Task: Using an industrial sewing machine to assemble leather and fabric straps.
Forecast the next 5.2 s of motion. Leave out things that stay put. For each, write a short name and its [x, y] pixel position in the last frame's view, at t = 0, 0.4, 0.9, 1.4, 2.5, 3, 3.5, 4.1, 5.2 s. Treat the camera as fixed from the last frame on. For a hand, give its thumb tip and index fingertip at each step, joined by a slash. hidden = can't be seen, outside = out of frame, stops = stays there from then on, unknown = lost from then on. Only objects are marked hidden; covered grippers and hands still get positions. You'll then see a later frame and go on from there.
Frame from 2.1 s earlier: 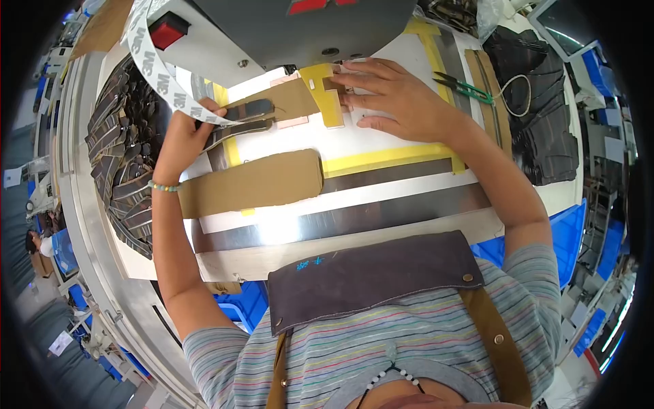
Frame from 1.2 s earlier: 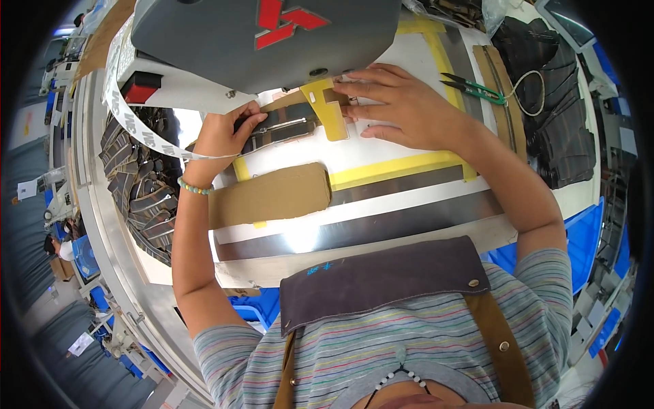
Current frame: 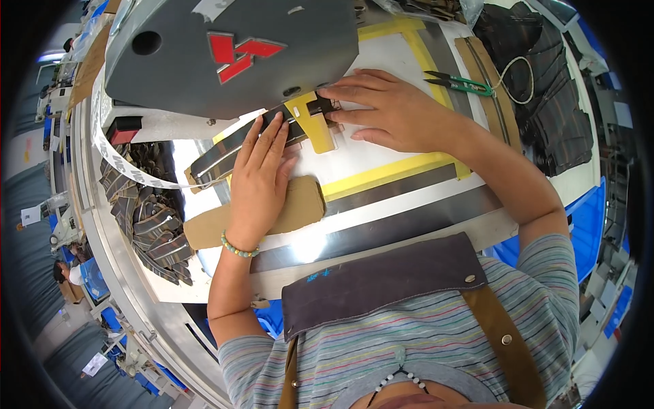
left hand: [289, 160]/[284, 121] [293, 163]/[288, 123] [294, 167]/[293, 130] stops
right hand: [356, 138]/[335, 119] [356, 138]/[336, 119] [357, 139]/[338, 114] [359, 147]/[339, 123] [356, 149]/[335, 114] [357, 147]/[336, 109] [362, 145]/[344, 107] [362, 149]/[339, 120] [362, 138]/[345, 115]

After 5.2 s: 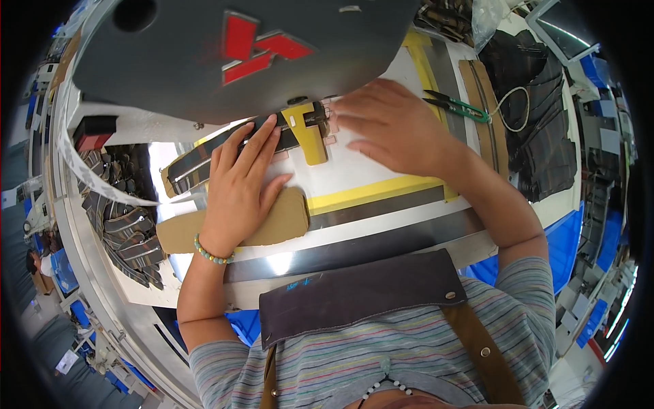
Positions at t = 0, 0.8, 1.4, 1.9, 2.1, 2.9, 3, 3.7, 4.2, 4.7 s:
dark striped zipper panel: [235, 143] [234, 143] [236, 148] [231, 146] [230, 148] [231, 147] [229, 147] [229, 146] [221, 134] [218, 133]
small dark fabric tab: hidden hidden [320, 220] [304, 122] [303, 121] [312, 119] [309, 119] [312, 118] [325, 104] [324, 98]
left hand: [279, 178]/[274, 128] [280, 171]/[275, 127] [314, 198]/[333, 179] [287, 160]/[289, 126] [297, 163]/[294, 124] [304, 164]/[307, 123] [303, 165]/[304, 122] [305, 164]/[306, 121] [301, 137]/[306, 99] [304, 133]/[307, 94]
right hand: [352, 151]/[337, 125] [431, 21]/[425, 11] [355, 212]/[340, 202] [336, 127]/[328, 120] [336, 127]/[333, 121] [346, 141]/[326, 121] [346, 140]/[328, 120] [345, 139]/[329, 115] [346, 101]/[341, 63] [344, 95]/[340, 62]

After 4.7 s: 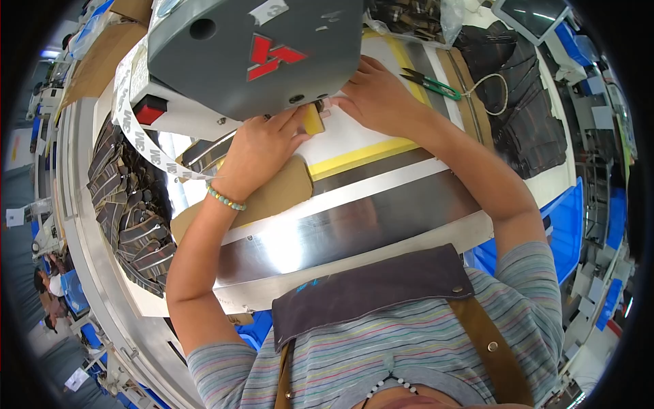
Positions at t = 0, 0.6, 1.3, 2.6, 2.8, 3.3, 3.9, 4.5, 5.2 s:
dark striped zipper panel: [227, 144] [242, 144] [244, 145] [245, 149] [246, 150] [248, 149] [244, 151] [242, 146] [234, 141]
long dark plaid fabric strip: hidden hidden hidden [398, 108] [399, 109] [396, 99] [400, 94] [399, 91] [397, 82]
left hand: [303, 140]/[303, 105] [306, 165]/[308, 124] [308, 218]/[300, 170] [322, 157]/[319, 127] [329, 162]/[321, 127] [327, 161]/[321, 128] [323, 163]/[321, 126] [314, 155]/[311, 124] [280, 143]/[302, 112]
right hand: [336, 104]/[330, 76] [345, 126]/[337, 94] [520, 103]/[514, 89] [343, 96]/[359, 95] [342, 99]/[353, 93] [353, 81]/[365, 69] [353, 129]/[335, 131] [353, 128]/[336, 127] [348, 124]/[330, 114]

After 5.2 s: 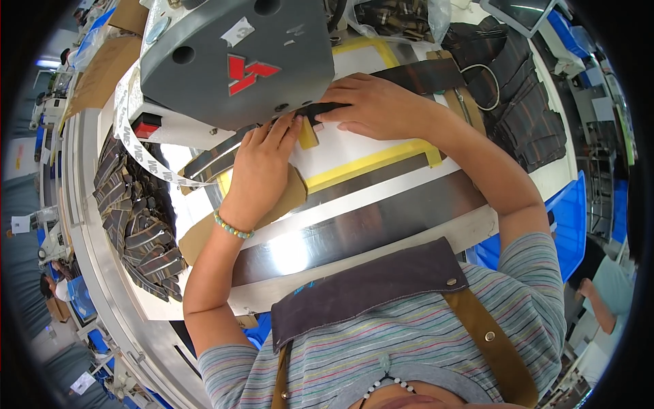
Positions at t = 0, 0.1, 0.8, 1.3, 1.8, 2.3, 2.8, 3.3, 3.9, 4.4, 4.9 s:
dark striped zipper panel: [233, 148] [230, 149] [213, 152] [230, 162] [236, 157] [235, 162] [242, 156] [240, 157] stops
long dark plaid fabric strip: [388, 84] [386, 79] [386, 70] [387, 96] stops
left hand: [277, 149]/[296, 118] [274, 145]/[294, 115] [271, 119]/[265, 108] [290, 129]/[288, 128] [304, 118]/[293, 135] [296, 124]/[296, 134] [321, 160]/[317, 125] [310, 145]/[305, 110] [313, 165]/[312, 121] stops
right hand: [342, 128]/[324, 119] [339, 123]/[322, 114] [336, 115]/[323, 108] [347, 114]/[333, 90] [348, 134]/[324, 131] [351, 137]/[323, 134] [352, 134]/[322, 126] [345, 137]/[322, 125] [349, 136]/[322, 125] [349, 101]/[360, 90] [345, 134]/[327, 132]

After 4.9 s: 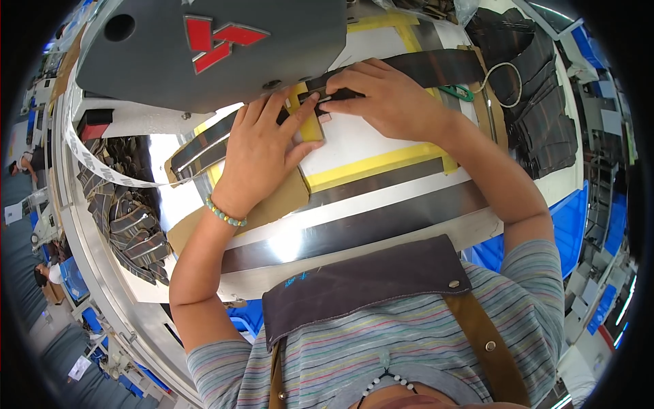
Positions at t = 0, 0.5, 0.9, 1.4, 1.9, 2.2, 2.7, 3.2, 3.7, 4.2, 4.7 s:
dark striped zipper panel: [224, 137] [223, 138] [222, 138] [223, 139] [222, 134] [211, 134] [226, 115] stops
long dark plaid fabric strip: [399, 72] [398, 71] [398, 70] [399, 70] [402, 66] [403, 52] [400, 44] [394, 59] stops
left hand: [314, 144]/[314, 96] [314, 145]/[313, 98] [312, 145]/[302, 100] [302, 147]/[294, 100] [301, 144]/[293, 97] [299, 130]/[285, 87] [333, 203]/[321, 156] outside outside/[410, 392] outside/[417, 395] outside/[420, 388]
right hand: [348, 113]/[328, 109] [352, 110]/[323, 104] [352, 110]/[322, 101] [348, 110]/[323, 102] [343, 110]/[323, 99] [335, 95]/[318, 85] [343, 75]/[328, 69] [345, 94]/[317, 84] [348, 91]/[321, 80] [352, 90]/[324, 80] [355, 84]/[325, 75]

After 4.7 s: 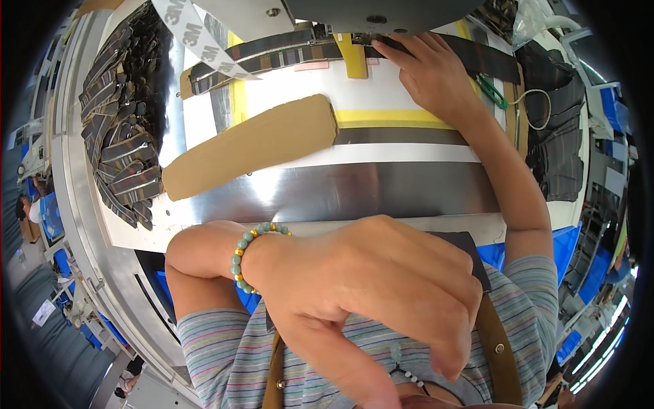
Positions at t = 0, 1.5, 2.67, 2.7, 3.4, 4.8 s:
left hand: outside/[469, 362] [340, 93]/[329, 58] [339, 84]/[328, 50] [338, 84]/[328, 50] [337, 82]/[328, 49] [335, 83]/[328, 55]
right hand: [404, 65]/[380, 46] [401, 76]/[382, 57] [401, 71]/[381, 50] [401, 71]/[381, 50] [401, 73]/[380, 49] [397, 75]/[380, 54]

